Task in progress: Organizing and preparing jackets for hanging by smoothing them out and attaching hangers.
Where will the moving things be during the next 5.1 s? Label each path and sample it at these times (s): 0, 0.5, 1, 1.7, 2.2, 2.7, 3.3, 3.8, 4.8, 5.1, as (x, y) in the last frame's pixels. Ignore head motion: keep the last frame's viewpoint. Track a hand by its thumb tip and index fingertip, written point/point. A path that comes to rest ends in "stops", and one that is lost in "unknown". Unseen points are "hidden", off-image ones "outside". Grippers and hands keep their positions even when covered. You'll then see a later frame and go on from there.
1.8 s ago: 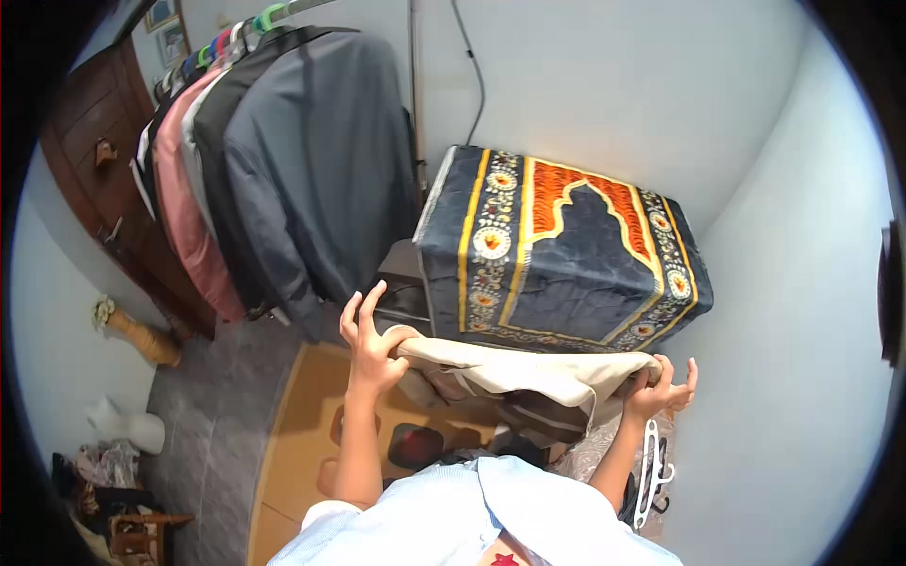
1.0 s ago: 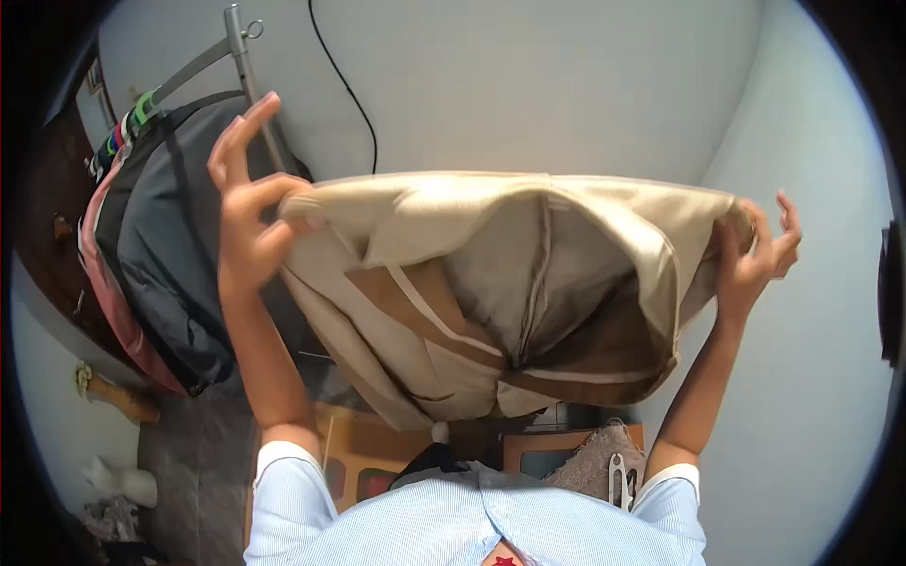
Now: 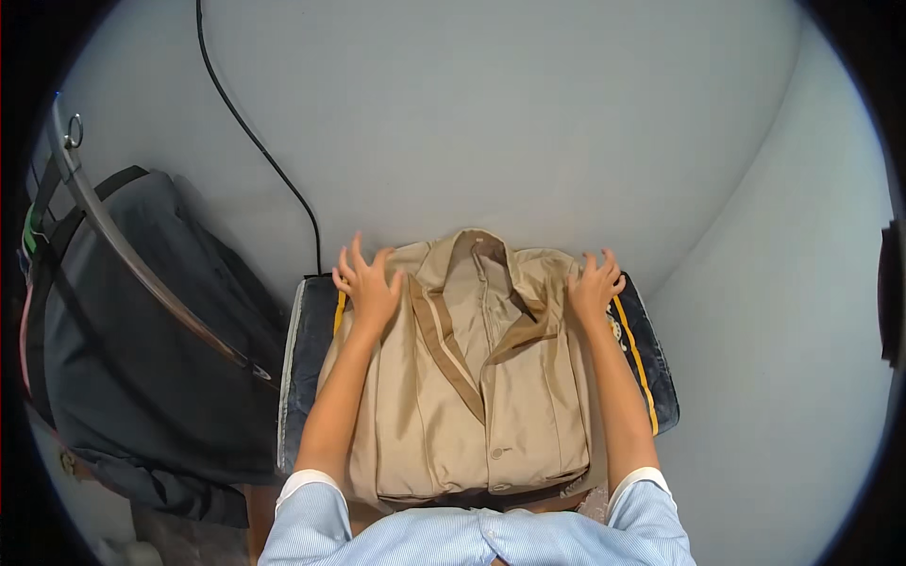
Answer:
beige blazer with brown lapels: (478, 375) (479, 373) (490, 366) (492, 374) (489, 375) (486, 369) (491, 360) (489, 364) (499, 366) (502, 364)
left hand: (402, 272)/(391, 256) (451, 300)/(454, 280) (510, 270)/(505, 275) (492, 242)/(488, 245) (485, 242)/(485, 242) (521, 335)/(512, 305) (533, 335)/(522, 305) (588, 312)/(588, 294) (562, 292)/(566, 279) (501, 293)/(521, 288)
right hand: (571, 276)/(588, 256) (543, 306)/(555, 313) (483, 369)/(505, 373) (515, 422)/(527, 425) (495, 438)/(503, 442) (592, 455)/(620, 452) (713, 349)/(720, 337) (625, 441)/(644, 439) (585, 471)/(599, 466) (585, 457)/(596, 452)

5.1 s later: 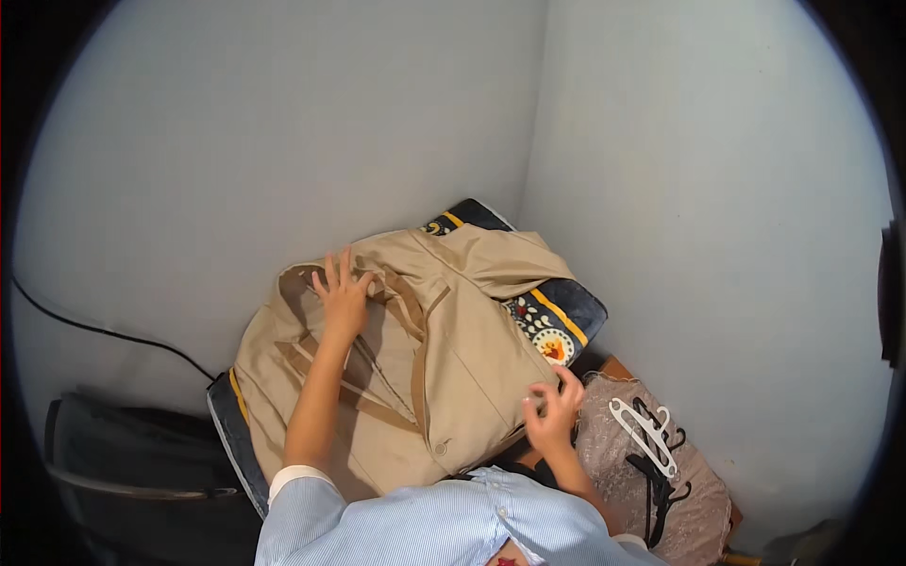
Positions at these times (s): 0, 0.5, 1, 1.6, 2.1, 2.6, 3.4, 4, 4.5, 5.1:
beige blazer with brown lapels: (389, 365) (392, 365) (396, 371) (391, 375) (381, 380) (388, 395) (379, 415) (369, 419) (377, 399) (372, 407)
left hand: (357, 297)/(372, 282) (333, 252)/(337, 251) (359, 293)/(357, 268) (404, 327)/(388, 299) (317, 482)/(294, 474) (357, 522)/(321, 524) (246, 536)/(238, 539) (337, 544)/(331, 542) (389, 515)/(385, 520) (396, 540)/(396, 543)
right hand: (525, 405)/(533, 394) (430, 423)/(444, 416) (423, 440)/(425, 398) (429, 472)/(435, 420) (454, 464)/(449, 447) (451, 487)/(440, 465) (428, 497)/(418, 475) (380, 488)/(370, 466) (263, 369)/(246, 346) (254, 374)/(247, 359)

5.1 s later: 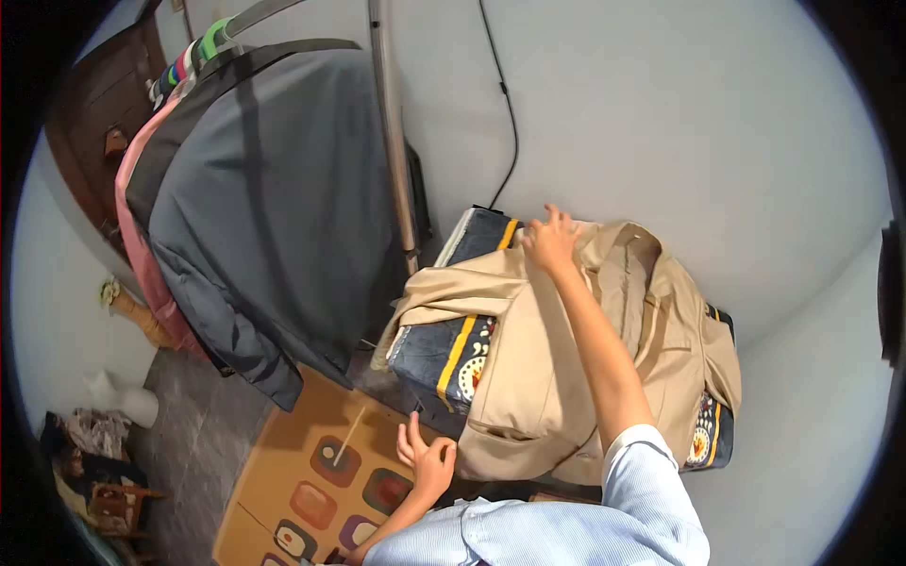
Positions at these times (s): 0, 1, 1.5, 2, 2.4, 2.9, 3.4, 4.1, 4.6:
beige blazer with brown lapels: (602, 354) (614, 362) stops
left hand: (453, 446)/(447, 448) (535, 395)/(529, 356) (569, 429)/(575, 393) (580, 437)/(579, 418) (590, 425)/(580, 423) (586, 424)/(578, 421) (587, 430)/(577, 426) stops
right hand: (524, 242)/(530, 229) (588, 470)/(609, 455) (637, 428)/(666, 410) (608, 429)/(613, 417) (596, 418)/(600, 418) (596, 414)/(599, 416) (591, 423)/(597, 417) (594, 417)/(599, 417) (598, 420)/(602, 419)

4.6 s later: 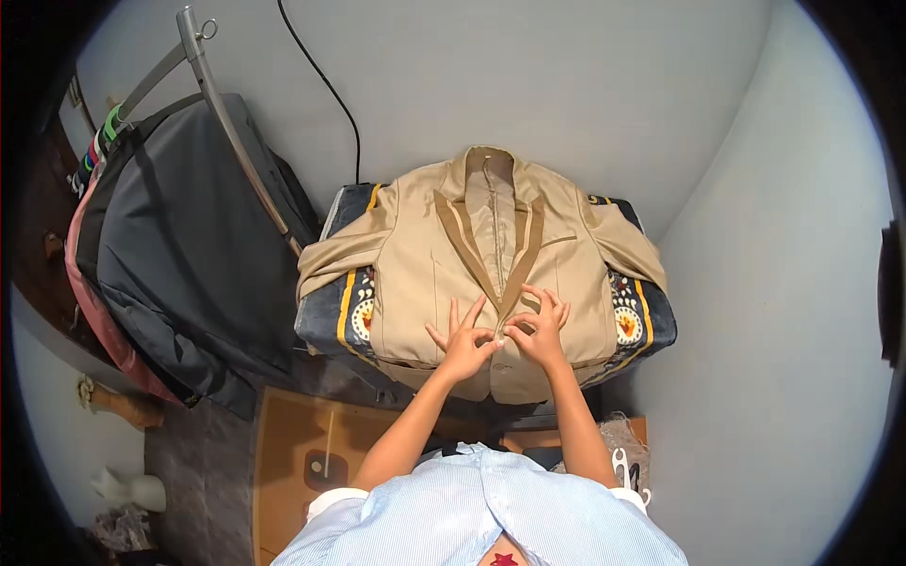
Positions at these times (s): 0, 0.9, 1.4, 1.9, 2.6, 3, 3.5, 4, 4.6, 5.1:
left hand: (502, 346)/(496, 346) (502, 343)/(494, 341) (502, 348)/(497, 340) (486, 368)/(481, 364) (494, 381)/(487, 380) (492, 386)/(486, 386) (498, 385)/(487, 382) (496, 389)/(485, 387) (494, 386)/(487, 384) (490, 375)/(497, 366)
right hand: (506, 329)/(510, 328) (518, 333)/(511, 332) (513, 336)/(510, 337) (527, 348)/(521, 342) (502, 378)/(502, 372) (504, 376)/(510, 376) (502, 374)/(506, 373) (502, 376)/(508, 376) (496, 393)/(503, 381) (509, 391)/(521, 378)

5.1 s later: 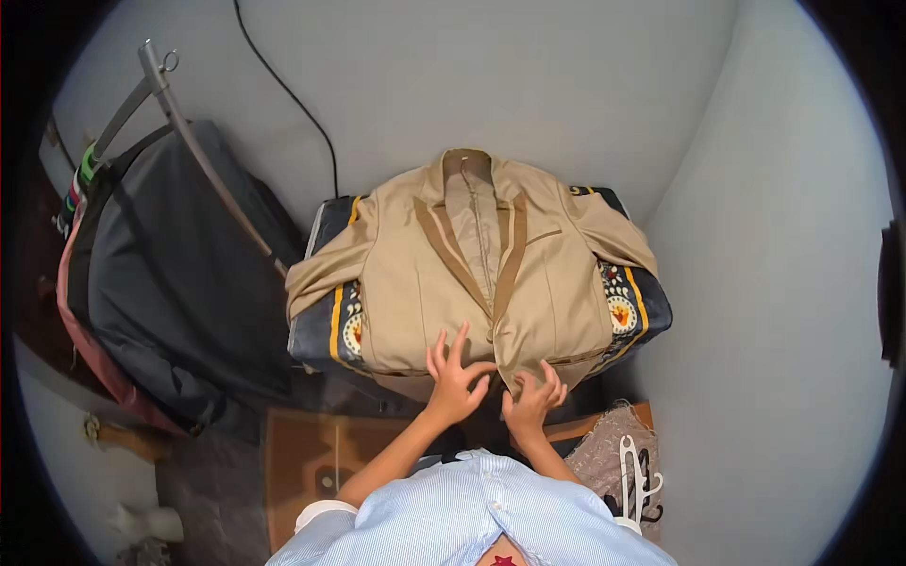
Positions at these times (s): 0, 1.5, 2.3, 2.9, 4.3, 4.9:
left hand: (486, 379)/(493, 369) (561, 219)/(559, 215) (461, 264)/(476, 254) (442, 252)/(445, 249) (504, 460)/(533, 422) (569, 465)/(602, 437)
right hand: (508, 392)/(518, 377) (602, 438)/(598, 444) (482, 388)/(503, 384) (469, 403)/(477, 411) (512, 533)/(518, 530) (562, 539)/(568, 538)

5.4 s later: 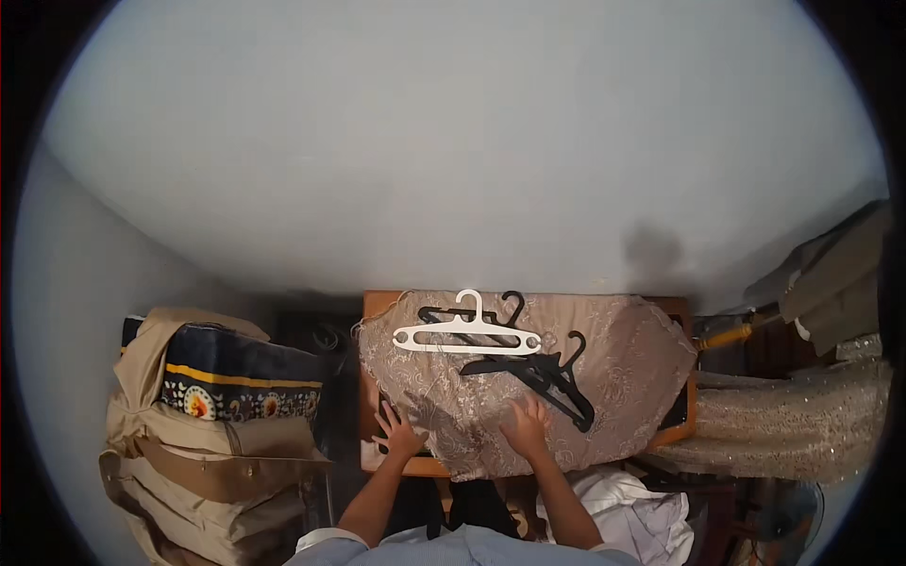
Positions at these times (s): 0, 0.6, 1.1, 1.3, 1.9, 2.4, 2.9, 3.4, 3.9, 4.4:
beige blazer with brown lapels: (198, 467) (198, 467) (198, 467) (198, 467) (198, 467) (198, 467) (198, 467) (197, 488) stops
white plastic hanger: (467, 334) (463, 334) (470, 333) (486, 336) (410, 351) (216, 401) (168, 477) (157, 482) stops
left hand: (430, 437)/(403, 406) (425, 435)/(404, 414) (428, 455)/(407, 437) (426, 450)/(407, 435) (423, 452)/(416, 436) (241, 549)/(223, 543) outside outside outside outside
right hand: (497, 427)/(509, 403) (506, 364)/(523, 330) (517, 364)/(538, 337) (527, 373)/(551, 348) (477, 398)/(503, 370) (307, 441)/(314, 408) (207, 480)/(184, 443) (179, 472)/(153, 439) stops

